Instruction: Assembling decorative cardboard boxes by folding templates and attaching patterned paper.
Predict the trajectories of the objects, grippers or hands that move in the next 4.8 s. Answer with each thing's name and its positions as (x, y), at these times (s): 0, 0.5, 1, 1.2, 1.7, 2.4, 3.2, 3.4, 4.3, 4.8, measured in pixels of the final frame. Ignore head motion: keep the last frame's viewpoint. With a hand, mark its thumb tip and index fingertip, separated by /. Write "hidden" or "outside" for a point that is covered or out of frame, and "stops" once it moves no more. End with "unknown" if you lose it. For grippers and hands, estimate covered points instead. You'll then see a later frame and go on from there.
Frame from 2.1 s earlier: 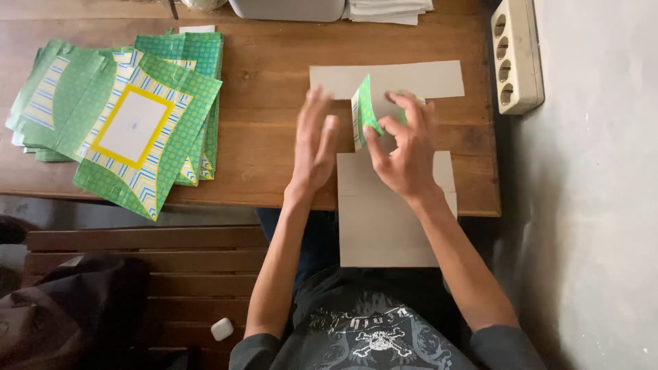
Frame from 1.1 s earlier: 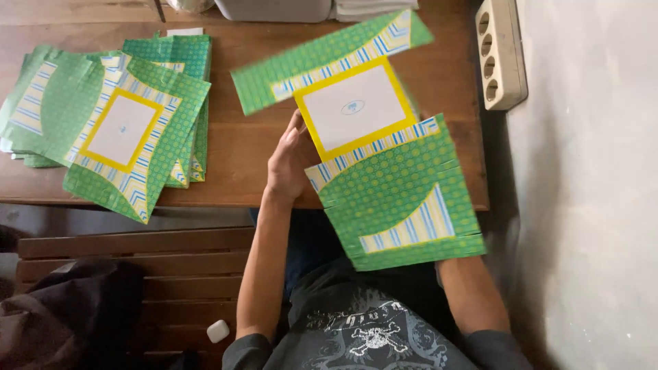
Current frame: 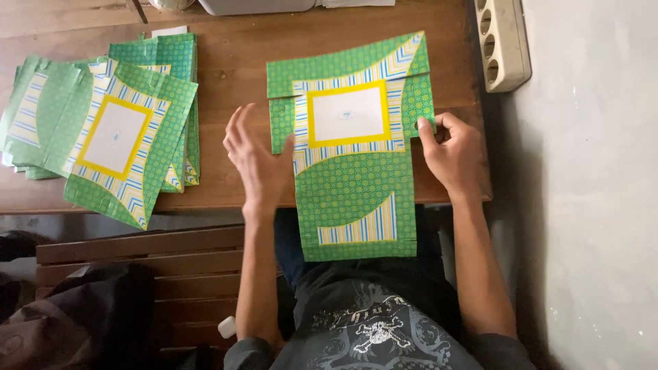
left hand: (291, 138)/(253, 102) (393, 149)/(390, 111) (400, 151)/(391, 108) (392, 153)/(390, 111) (385, 156)/(346, 66) (378, 131)/(378, 94) stops
right hand: (420, 119)/(423, 132) (430, 120)/(426, 134) (416, 123)/(423, 125) (388, 128)/(396, 117) (375, 139)/(374, 128) (381, 164)/(387, 128) (373, 129)/(384, 96) (378, 158)/(385, 124) (380, 127)/(385, 98) (383, 162)/(385, 129)

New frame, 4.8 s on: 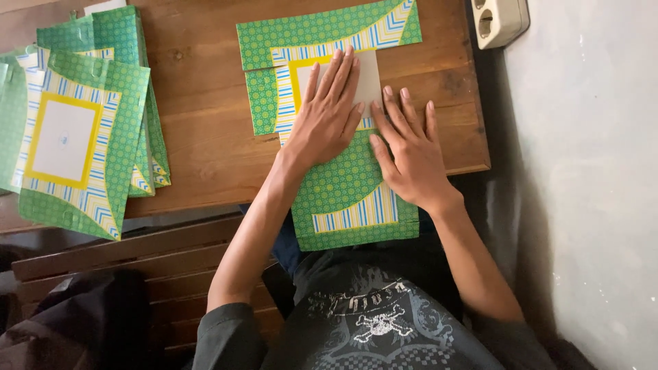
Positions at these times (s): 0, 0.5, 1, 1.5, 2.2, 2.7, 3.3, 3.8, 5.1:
left hand: (363, 104)/(358, 60) (361, 103)/(361, 60) (334, 83)/(323, 42) (296, 138)/(247, 110) (257, 57)/(243, 38) (253, 70)/(238, 31) (270, 124)/(244, 82) (322, 141)/(293, 80) (321, 145)/(301, 116)
right hand: (371, 139)/(371, 101) (363, 84)/(364, 50) (364, 133)/(362, 103) (309, 133)/(307, 93) (300, 137)/(298, 94) (301, 138)/(293, 97) (305, 139)/(286, 108) (303, 140)/(308, 93) (324, 126)/(317, 89)

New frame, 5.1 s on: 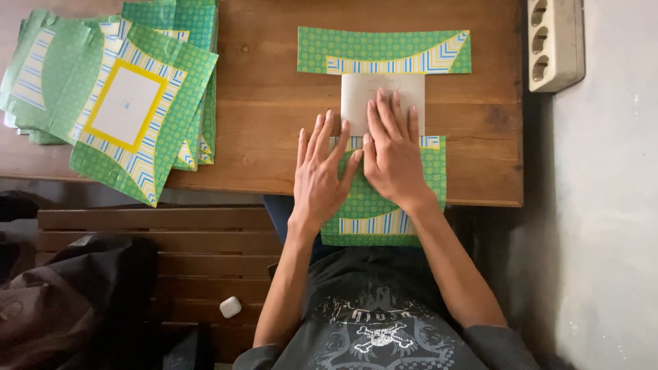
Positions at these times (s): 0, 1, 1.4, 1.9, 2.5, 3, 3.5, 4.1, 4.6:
green patterned cardboard box template: (383, 139) (384, 139) (384, 137) (384, 138) (384, 137) (384, 139) (383, 139) (380, 131) (277, 79)
left hand: (363, 155)/(349, 124) (359, 101)/(350, 65) (359, 160)/(349, 126) (362, 132)/(355, 99) (359, 127)/(358, 95) (363, 144)/(353, 110) (363, 116)/(336, 71) (331, 110)/(334, 106) (186, 55)/(173, 75)
right hand: (367, 138)/(367, 102) (356, 138)/(357, 103) (359, 142)/(358, 108) (360, 144)/(359, 110) (356, 143)/(358, 109) (358, 146)/(357, 110) (367, 140)/(373, 99) (435, 109)/(455, 86) (453, 112)/(478, 83)

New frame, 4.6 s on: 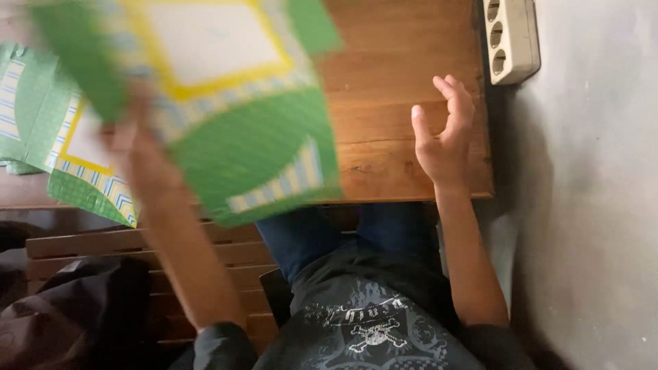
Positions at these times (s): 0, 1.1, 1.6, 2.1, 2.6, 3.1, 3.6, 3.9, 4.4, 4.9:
green patterned cardboard box template: (239, 92) (333, 119) (331, 120) (332, 125) (331, 124) (335, 127) (329, 128) stops
left hand: (142, 77)/(133, 97) (359, 123)/(362, 122) (357, 68)/(338, 24) (353, 61)/(362, 38) (384, 177)/(375, 89) (389, 183)/(394, 106) (393, 179)/(392, 104) (383, 163)/(379, 95) (384, 137)/(378, 88) (386, 155)/(373, 89)
right hand: (415, 110)/(435, 80) (438, 133)/(454, 93) (440, 127)/(450, 96) (438, 126)/(447, 96) (439, 124)/(448, 94) (450, 119)/(434, 89) (407, 148)/(382, 113) (374, 162)/(369, 120) (401, 144)/(393, 119) (407, 168)/(403, 143)

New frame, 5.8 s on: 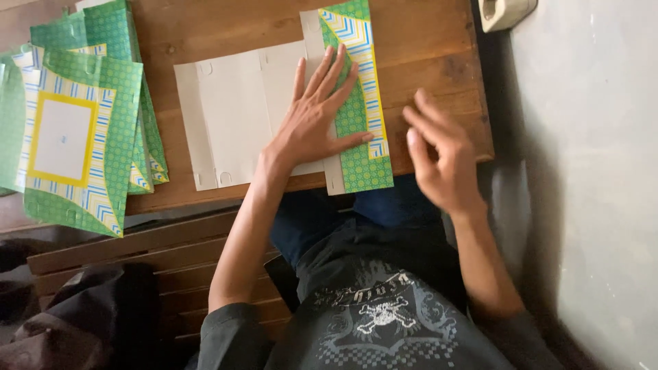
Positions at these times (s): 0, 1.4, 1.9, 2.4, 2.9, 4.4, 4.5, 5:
right hand: (411, 132)/(405, 106) (366, 39)/outside (377, 121)/(410, 71) (378, 119)/(404, 71) (367, 44)/outside (365, 50)/outside (367, 63)/(395, 13) (375, 139)/(397, 97)

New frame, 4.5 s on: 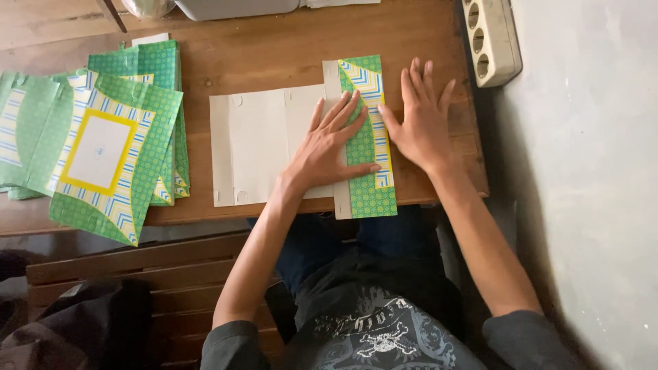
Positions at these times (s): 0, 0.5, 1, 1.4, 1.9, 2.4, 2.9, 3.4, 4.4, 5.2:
green patterned cardboard box template: (322, 142) (321, 141) (320, 141) (321, 141) (321, 141) (328, 143) (334, 141) (339, 144) (310, 125) (328, 135)
left hand: (379, 169)/(368, 105) (382, 171)/(368, 110) (381, 172)/(368, 110) (379, 169)/(367, 107) (340, 116)/(331, 79) (333, 115)/(322, 82) (339, 122)/(335, 95) (304, 239)/(282, 159) (173, 103)/(167, 97) (407, 169)/(394, 120)
right hand: (380, 105)/(405, 67) (384, 169)/(405, 134) (377, 130)/(400, 93) (378, 91)/(403, 53) (384, 152)/(342, 140) (378, 153)/(366, 154) (459, 138)/(437, 132) (458, 147)/(457, 117) (428, 116)/(433, 111) (447, 116)/(427, 108)

